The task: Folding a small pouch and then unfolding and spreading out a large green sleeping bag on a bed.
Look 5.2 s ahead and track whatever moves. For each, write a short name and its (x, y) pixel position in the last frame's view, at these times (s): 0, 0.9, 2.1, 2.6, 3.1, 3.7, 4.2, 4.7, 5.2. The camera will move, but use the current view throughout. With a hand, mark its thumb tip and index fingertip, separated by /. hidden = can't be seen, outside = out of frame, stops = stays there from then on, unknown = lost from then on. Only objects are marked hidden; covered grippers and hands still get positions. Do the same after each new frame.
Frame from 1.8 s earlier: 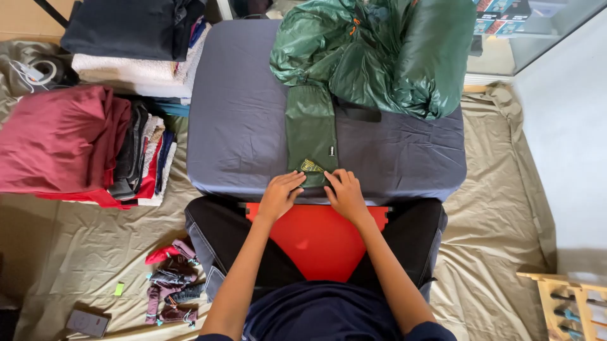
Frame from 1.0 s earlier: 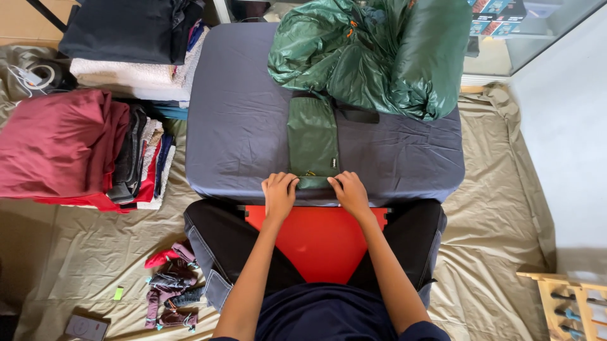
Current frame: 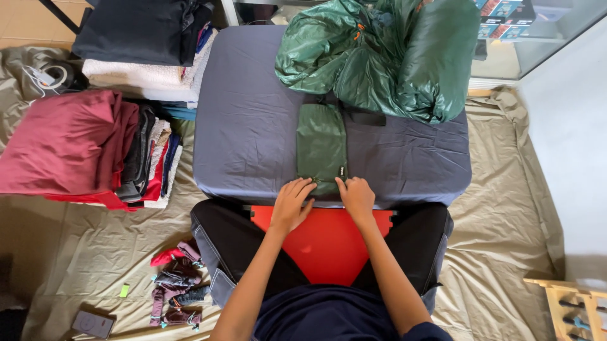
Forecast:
left hand: (312, 200)/(316, 184) (309, 184)/(309, 182) (306, 181)/(310, 177) (311, 190)/(312, 182) (310, 185)/(307, 183) (309, 183)/(305, 184) (310, 180)/(304, 185) (310, 179)/(300, 181) (313, 195)/(317, 180)
right hand: (336, 180)/(347, 192) (336, 190)/(334, 182) (340, 177)/(345, 177) (340, 180)/(339, 178) (338, 189)/(338, 183) (343, 181)/(343, 187) (346, 182)/(345, 185) (341, 182)/(342, 184) (342, 192)/(332, 180)

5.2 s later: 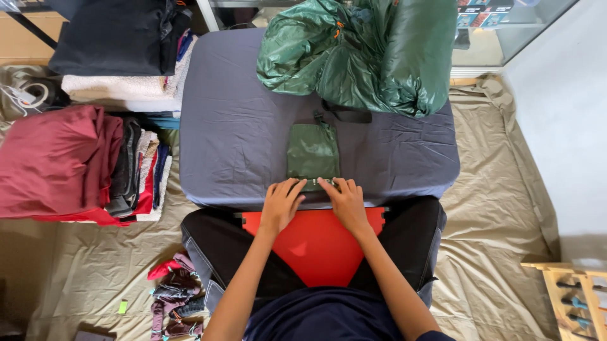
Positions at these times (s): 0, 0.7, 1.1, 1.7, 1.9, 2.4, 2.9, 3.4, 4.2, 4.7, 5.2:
small green drawstring pouch: (313, 158) (317, 166) (315, 167) (313, 168) (313, 168) (315, 167) (314, 167) (314, 176) (315, 179) (315, 186) (317, 188)
left hand: (303, 197)/(305, 181) (302, 189)/(297, 188) (304, 185)/(297, 188) (305, 188)/(304, 188) (299, 198)/(304, 188) (298, 182)/(294, 182) (298, 184)/(307, 178) (304, 194)/(303, 187) (303, 183)/(302, 185) (296, 200)/(305, 191) (300, 191)/(298, 187)
right hand: (331, 192)/(321, 181) (334, 191)/(330, 188) (334, 183)/(334, 183) (334, 189)/(327, 182) (337, 194)/(329, 184) (337, 179)/(335, 178) (335, 179)/(328, 179) (335, 192)/(332, 188) (333, 178)/(337, 180) (333, 201)/(333, 188) (337, 192)/(336, 187)

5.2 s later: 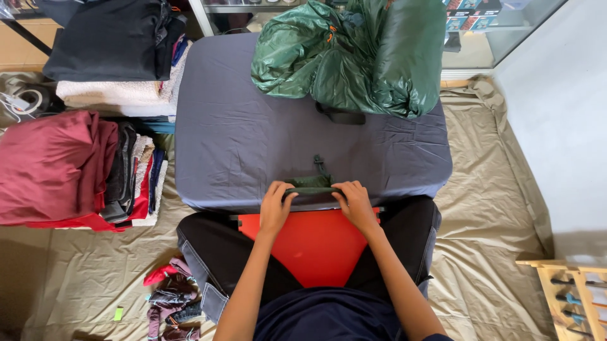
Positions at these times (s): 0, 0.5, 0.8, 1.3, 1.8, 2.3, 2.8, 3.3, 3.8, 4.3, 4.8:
small green drawstring pouch: (312, 189) (313, 184) (319, 183) (325, 181) (338, 180) (321, 217) (297, 202) (295, 191) (349, 219) (313, 196) (326, 194)
left hand: (295, 193)/(294, 189) (295, 182)/(290, 180) (309, 192)/(313, 178) (315, 186)/(316, 179) (339, 191)/(328, 176) (324, 228)/(321, 231) (298, 203)/(298, 210) (285, 178)/(299, 199) (348, 224)/(341, 221) (307, 183)/(310, 207) (318, 185)/(322, 188)
right hand: (332, 194)/(332, 188) (331, 178)/(336, 176) (329, 178)/(338, 176) (344, 166)/(343, 161) (356, 166)/(359, 156) (395, 159)/(398, 160) (417, 154)/(423, 161) (371, 200)/(368, 200) (361, 168)/(360, 168) (346, 195)/(341, 193) (350, 185)/(348, 183)

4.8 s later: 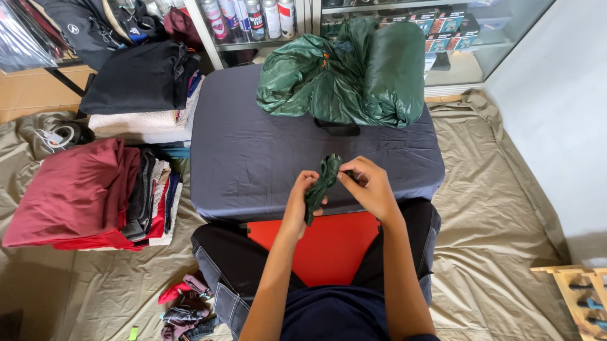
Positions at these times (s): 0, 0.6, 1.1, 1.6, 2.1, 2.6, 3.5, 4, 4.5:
small green drawstring pouch: (321, 185) (320, 172) (321, 176) (323, 182) (320, 179) (325, 173) (327, 176) (316, 170) (319, 178)
left hand: (314, 178)/(317, 181) (317, 175)/(319, 161) (316, 179)/(325, 171) (317, 185)/(329, 178) (312, 183)/(323, 175) (318, 178)/(325, 168) (321, 178)/(331, 171) (309, 175)/(316, 164) (313, 181)/(317, 169)
right hand: (339, 175)/(338, 173) (337, 175)/(334, 167) (330, 180)/(335, 162) (324, 192)/(335, 185) (322, 189)/(332, 184) (334, 170)/(340, 169) (337, 165)/(344, 170) (328, 171)/(325, 163) (335, 180)/(336, 170)

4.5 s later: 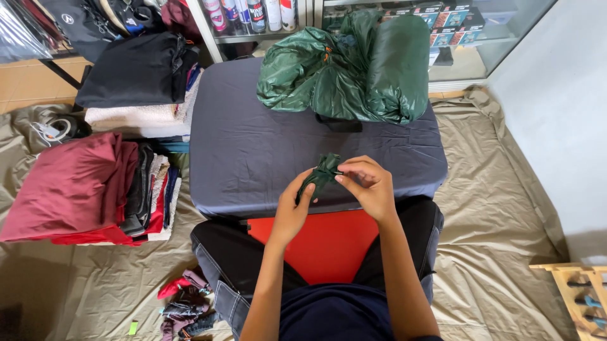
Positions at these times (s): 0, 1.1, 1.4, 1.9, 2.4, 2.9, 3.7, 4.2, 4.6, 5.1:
small green drawstring pouch: (320, 176) (311, 175) (317, 180) (324, 181) (332, 185) (336, 187) (168, 230) (197, 324) (195, 296) hidden
left hand: (314, 179)/(318, 166) (317, 180)/(309, 187) (325, 186)/(318, 189) (327, 193)/(325, 181) (324, 192)/(330, 179) (325, 193)/(325, 197) (187, 245)/(168, 243) (204, 324)/(197, 331) (182, 290)/(160, 293) (228, 191)/(228, 181)
right hand: (336, 178)/(337, 169) (327, 175)/(338, 175) (336, 170)/(343, 160) (337, 179)/(342, 149) (344, 167)/(340, 161) (346, 160)/(345, 158) (319, 197)/(319, 183) (317, 197)/(317, 183) (321, 197)/(319, 182) (327, 191)/(328, 176)

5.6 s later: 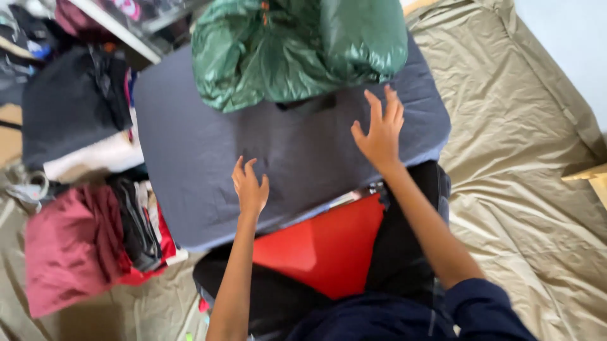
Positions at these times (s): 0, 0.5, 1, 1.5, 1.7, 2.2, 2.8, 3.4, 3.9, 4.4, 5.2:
large green sleeping bag: (298, 45) (305, 20) (293, 27) (204, 162) (213, 166) (229, 152) (272, 143) (289, 141) (308, 122) (299, 123) (277, 139)
left hand: (263, 177)/(255, 161) (240, 110)/(219, 87) (187, 107)/(191, 94) (137, 279)/(122, 265) (148, 289)/(140, 275) (168, 153)/(137, 146) (276, 183)/(264, 184) (203, 151)/(162, 124) (222, 180)/(204, 182) (226, 195)/(191, 183) (160, 238)/(135, 227)
right hand: (358, 124)/(367, 94) (380, 67)/(397, 29) (387, 72)/(386, 47) (310, 154)/(290, 135) (320, 117)/(299, 94) (303, 158)/(312, 134) (280, 84)/(287, 64) (338, 162)/(376, 125) (356, 70)/(348, 47) (321, 206)/(315, 154) (419, 193)/(398, 173)

